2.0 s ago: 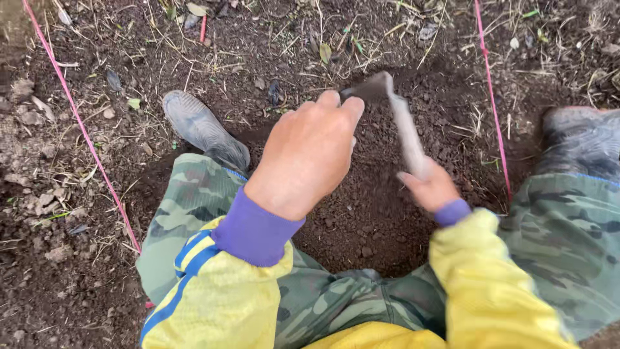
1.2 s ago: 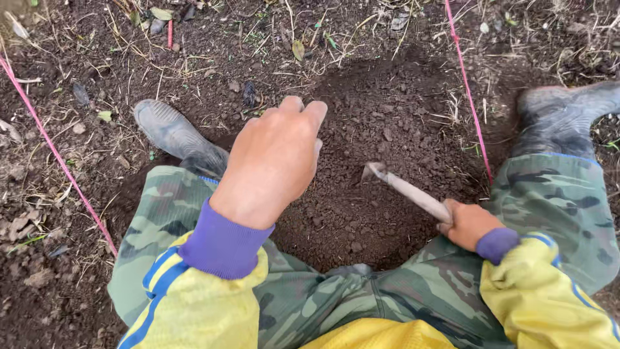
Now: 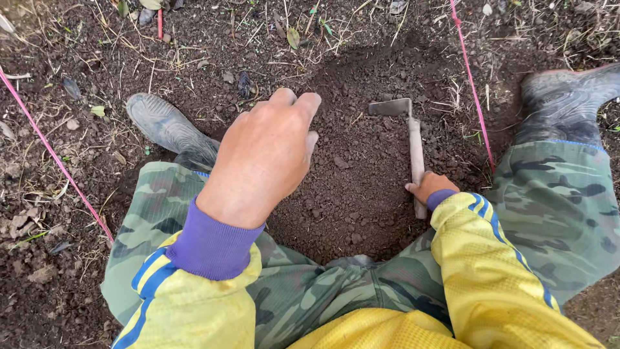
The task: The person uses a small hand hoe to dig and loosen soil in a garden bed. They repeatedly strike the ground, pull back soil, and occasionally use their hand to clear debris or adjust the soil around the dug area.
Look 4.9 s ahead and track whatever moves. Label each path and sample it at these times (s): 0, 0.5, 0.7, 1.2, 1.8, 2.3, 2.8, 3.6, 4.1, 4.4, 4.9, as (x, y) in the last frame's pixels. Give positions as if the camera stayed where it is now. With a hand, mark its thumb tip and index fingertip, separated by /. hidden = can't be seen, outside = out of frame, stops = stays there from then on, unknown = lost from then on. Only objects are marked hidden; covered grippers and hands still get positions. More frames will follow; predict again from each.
left hand: (311, 137)/(307, 108) (310, 138)/(308, 112) (308, 137)/(309, 113) (300, 139)/(309, 118) (294, 140)/(304, 113) (292, 141)/(300, 104) (289, 145)/(295, 106) (313, 143)/(303, 120) (310, 137)/(308, 108) (312, 138)/(311, 100) (315, 143)/(307, 118)
right hand: (400, 182)/(423, 178) (348, 183)/(351, 177) (360, 168)/(366, 176) (344, 158)/(346, 150) (369, 175)/(370, 174) (323, 147)/(322, 143) (322, 146)/(323, 140) (294, 169)/(295, 163) (329, 194)/(330, 189) (537, 125)/(542, 125) (470, 327)/(472, 332)

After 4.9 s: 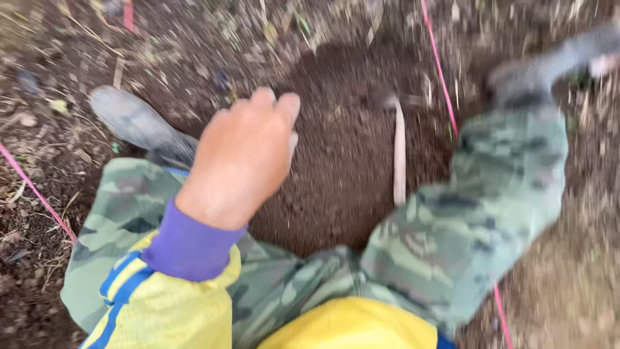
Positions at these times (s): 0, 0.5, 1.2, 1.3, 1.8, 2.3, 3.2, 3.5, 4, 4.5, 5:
small hand hoe with wooden handle: (400, 143) (400, 143) (400, 133) (399, 128) (410, 125) (391, 120) (408, 111) (405, 137) (411, 133) stops
left hand: (295, 138)/(287, 113) (290, 138)/(284, 111) (289, 126)/(281, 106) (290, 127)/(281, 107) (284, 122)/(284, 106) (279, 121)/(283, 106) (288, 129)/(282, 107) (284, 129)/(280, 109) (278, 133)/(286, 113) (279, 129)/(284, 112) (274, 137)/(280, 111)
right hand: (444, 316)/(447, 321) (485, 164)/(498, 168) (388, 150)/(388, 156) (386, 149)/(397, 148) (424, 164)/(437, 148) (403, 156)/(413, 139) (392, 149)/(408, 149) (386, 167)/(412, 157) (344, 164)/(343, 158) (310, 143)/(310, 138) (322, 127)/(328, 131)

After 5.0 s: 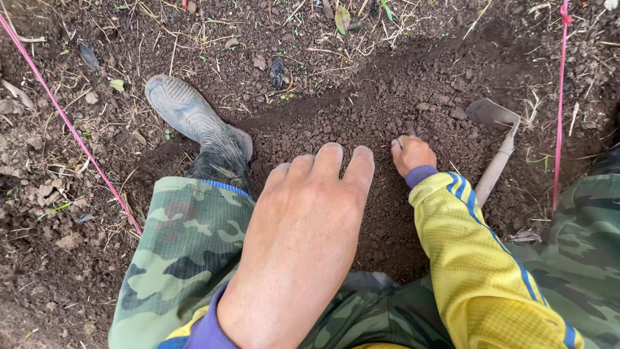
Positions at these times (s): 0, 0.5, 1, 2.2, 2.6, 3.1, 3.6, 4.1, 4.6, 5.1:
left hand: (341, 199)/(353, 166) (344, 198)/(361, 147) (344, 200)/(364, 153) (345, 206)/(368, 161) (346, 203)/(365, 169) (347, 204)/(363, 158) (349, 204)/(367, 171) (352, 198)/(363, 180) (355, 192)/(368, 169) (358, 190)/(369, 167)
right hand: (387, 133)/(394, 136) (383, 125)/(383, 120) (363, 146)/(371, 138) (381, 157)/(380, 151) (399, 155)/(403, 150) (399, 142)/(408, 130) (391, 152)/(403, 155) (402, 179)/(403, 177) (402, 185)/(410, 193) (400, 211)/(403, 211)

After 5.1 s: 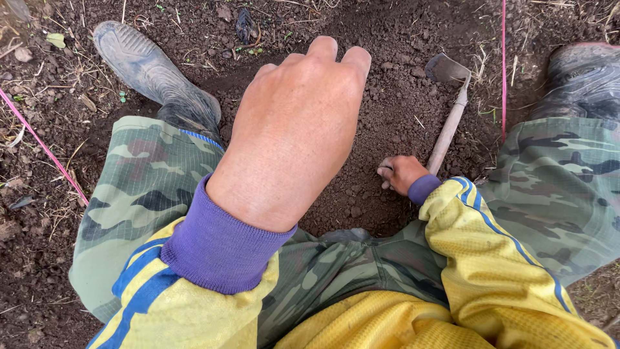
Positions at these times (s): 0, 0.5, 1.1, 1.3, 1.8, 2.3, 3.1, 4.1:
small hand hoe with wooden handle: (455, 114) (455, 114) (455, 114) (455, 114) (455, 114) (455, 114) (455, 114) (443, 56)
left hand: (335, 92)/(345, 66) (335, 94)/(347, 67) (334, 95)/(342, 70) (333, 99)/(340, 76) (332, 104)/(346, 64) (329, 103)/(344, 62) (345, 102)/(343, 66) (347, 92)/(343, 67)
right hand: (370, 165)/(372, 167) (348, 223)/(338, 215) (361, 152)/(359, 144) (353, 125)/(363, 101) (363, 96)/(362, 89) (341, 111)/(339, 110) (372, 126)/(386, 131) (409, 79)/(421, 75)

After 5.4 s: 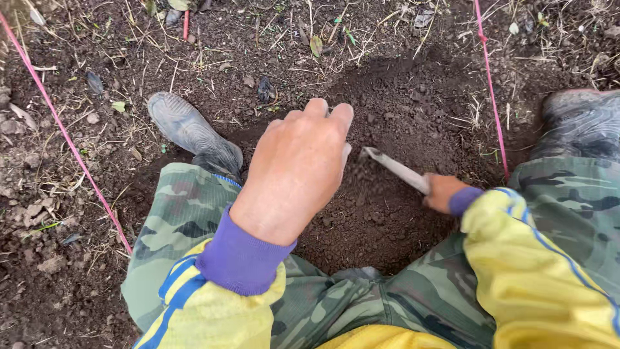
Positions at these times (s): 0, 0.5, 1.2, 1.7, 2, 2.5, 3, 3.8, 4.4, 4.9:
small hand hoe with wooden handle: (392, 166) (374, 169) (428, 115) (422, 104) (362, 172) (404, 177) (396, 168) (476, 108) (431, 99) (465, 91)
right hand: (417, 200)/(420, 181) (405, 199)/(402, 184) (435, 160)/(453, 148) (406, 147)/(420, 139) (393, 199)/(389, 186) (438, 211)/(441, 195) (428, 192)/(433, 181) (456, 165)/(472, 160) (419, 140)/(443, 129) (434, 139)/(451, 139)

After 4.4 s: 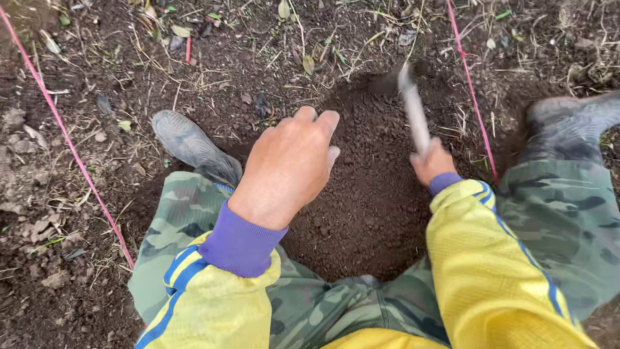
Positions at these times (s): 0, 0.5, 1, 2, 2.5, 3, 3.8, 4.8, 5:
small hand hoe with wooden handle: (414, 109) (441, 100) (444, 120) (417, 150) (462, 133) (452, 140) (455, 135) stops
left hand: (334, 151)/(325, 128) (338, 159)/(331, 135) (338, 159)/(332, 135) (333, 160)/(331, 133) (339, 161)/(335, 136) (335, 162)/(333, 131) (334, 171)/(334, 137) (334, 174)/(334, 139) (332, 178)/(334, 141)
right hand: (409, 149)/(431, 138) (423, 148)/(439, 147) (439, 171)/(457, 165) (424, 181)/(440, 170) (449, 176)/(472, 173) (444, 173)/(464, 163) (364, 156)/(372, 137) (379, 155)/(378, 145) (374, 147)/(373, 142)

